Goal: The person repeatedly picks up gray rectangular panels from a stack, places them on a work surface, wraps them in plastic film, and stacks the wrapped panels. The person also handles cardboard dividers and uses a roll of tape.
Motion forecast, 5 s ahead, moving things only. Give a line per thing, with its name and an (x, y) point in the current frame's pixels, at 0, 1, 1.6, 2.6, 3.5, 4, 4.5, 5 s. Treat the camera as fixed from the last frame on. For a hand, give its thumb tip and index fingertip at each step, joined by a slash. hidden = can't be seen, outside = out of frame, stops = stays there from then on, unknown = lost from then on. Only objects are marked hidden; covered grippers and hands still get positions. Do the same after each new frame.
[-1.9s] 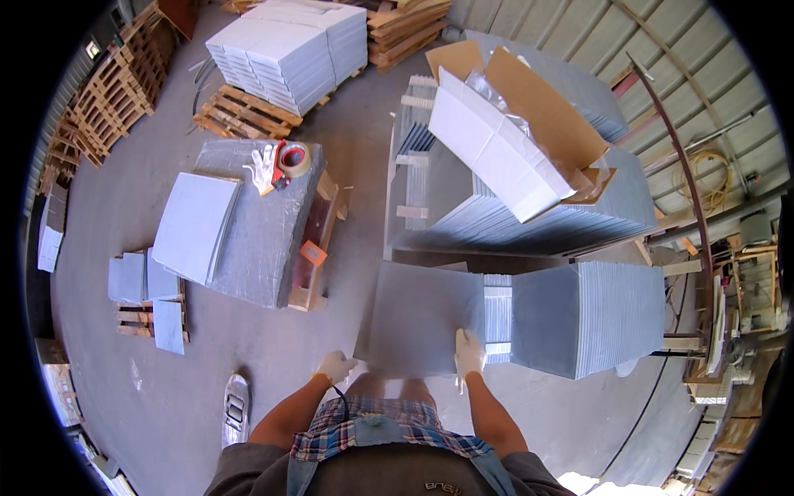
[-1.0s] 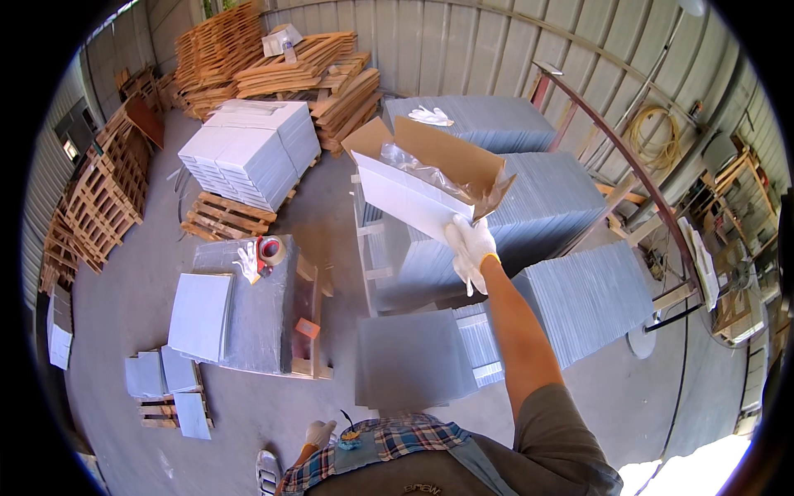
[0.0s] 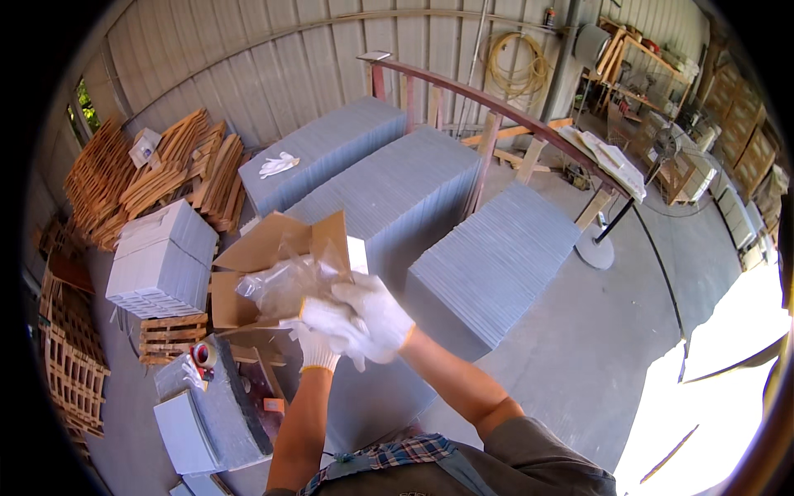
open cardboard box with plastic wrap: (283, 279) (477, 247) stops
loose white work glove: (335, 325) (444, 379) (309, 406) (330, 320) (303, 335) (295, 348) (366, 392) (380, 390)
gray square panel: (291, 293) (291, 293) (291, 293) (288, 285) (276, 295) (271, 293) (328, 384) (353, 399)
left hand: (302, 313)/(324, 293) (367, 410)/(369, 418) (300, 398)/(314, 399) (274, 265)/(275, 267) (259, 242)/(262, 245) (245, 242)/(252, 242) (287, 349)/(287, 355) (307, 383)/(309, 392)
right hand: (338, 286)/(326, 286) (460, 343)/(448, 345) (306, 408)/(310, 395) (302, 312)/(317, 286) (296, 322)/(315, 314) (294, 336)/(307, 346) (363, 362)/(373, 371) (377, 363)/(384, 367)

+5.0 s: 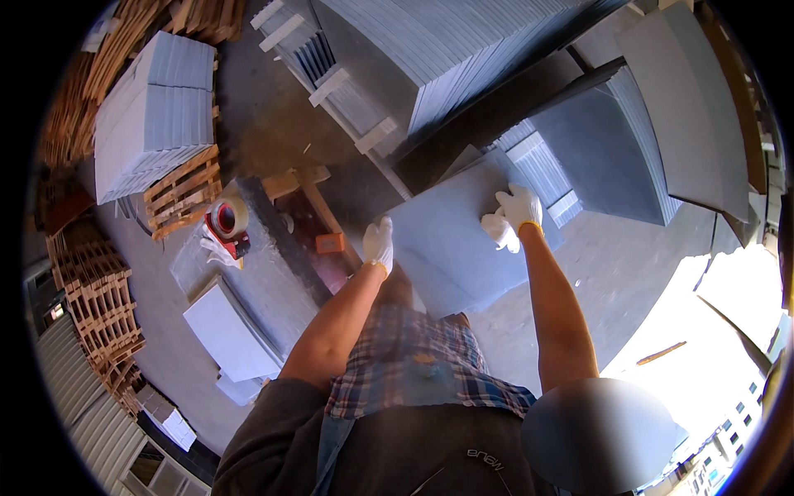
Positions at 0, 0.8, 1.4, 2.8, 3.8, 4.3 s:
loose white work glove: (500, 229) (431, 207) (504, 249) (482, 205) (423, 143) (409, 146)
gray square panel: (457, 238) (478, 235) (460, 236) stops
gray square panel: (370, 68) (370, 68) (370, 68) (370, 68) (372, 60) (356, 88)
left hand: (386, 216)/(384, 226) (371, 215)/(397, 228) (389, 255)/(407, 271) (364, 131)/(378, 145) outside (307, 8)/(314, 13)
right hand: (500, 192)/(504, 196) (414, 231)/(406, 206) (494, 260)/(497, 240) (477, 207)/(474, 200) (417, 130)/(436, 85) (410, 134)/(425, 104)

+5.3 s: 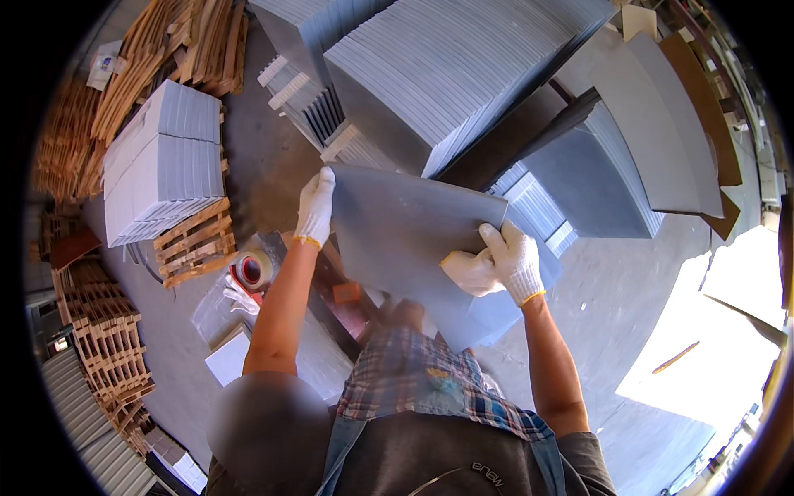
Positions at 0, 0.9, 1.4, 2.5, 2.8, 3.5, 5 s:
loose white work glove: (471, 272) (485, 253) (399, 278) (505, 284) (438, 347) (432, 347) (424, 176)
gray square panel: (416, 242) (461, 277) (474, 269) (466, 276) (466, 273) (468, 272) (442, 280)
left hand: (327, 167)/(335, 173) (381, 259)/(393, 265) (367, 268)/(391, 273) (389, 310)/(402, 325) (399, 310)/(411, 326) (397, 308)/(411, 323) (343, 53)/(340, 54)
right hand: (484, 229)/(490, 238) (498, 225)/(497, 225) (403, 285)/(393, 266) (498, 295)/(502, 274) (444, 353)/(433, 342) (437, 352)/(431, 340) (432, 201)/(442, 145)

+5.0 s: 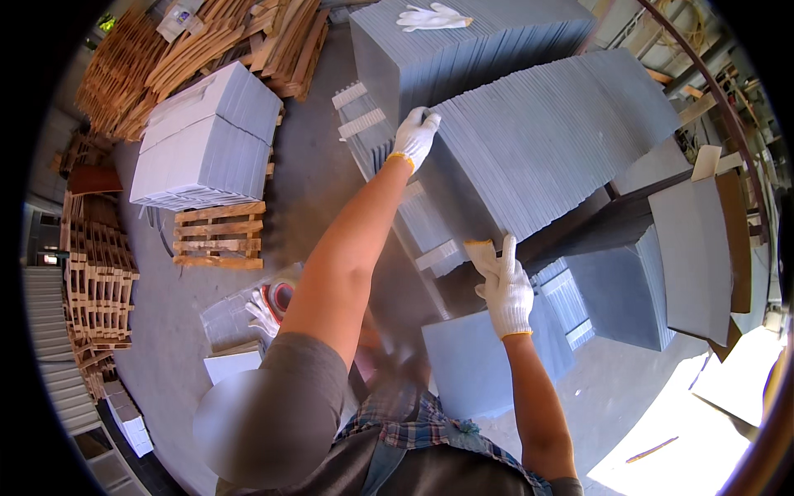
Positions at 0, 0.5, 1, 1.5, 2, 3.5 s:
loose white work glove: (485, 263) (474, 266) (463, 270) (462, 284) (514, 349) (534, 331)
gray square panel: (457, 192) (444, 207) (427, 217) (421, 241) (459, 329) (474, 347)
left hand: (438, 114)/(432, 112) (421, 122)/(419, 120) (404, 117)/(407, 126) (406, 137)/(391, 135) (429, 267)/(410, 262) (378, 359)/(372, 364)
right hand: (485, 286)/(510, 238) (482, 282)/(493, 261) (475, 278)/(485, 256) (479, 283)/(483, 274) (535, 333)/(538, 334) (519, 349)/(534, 329)

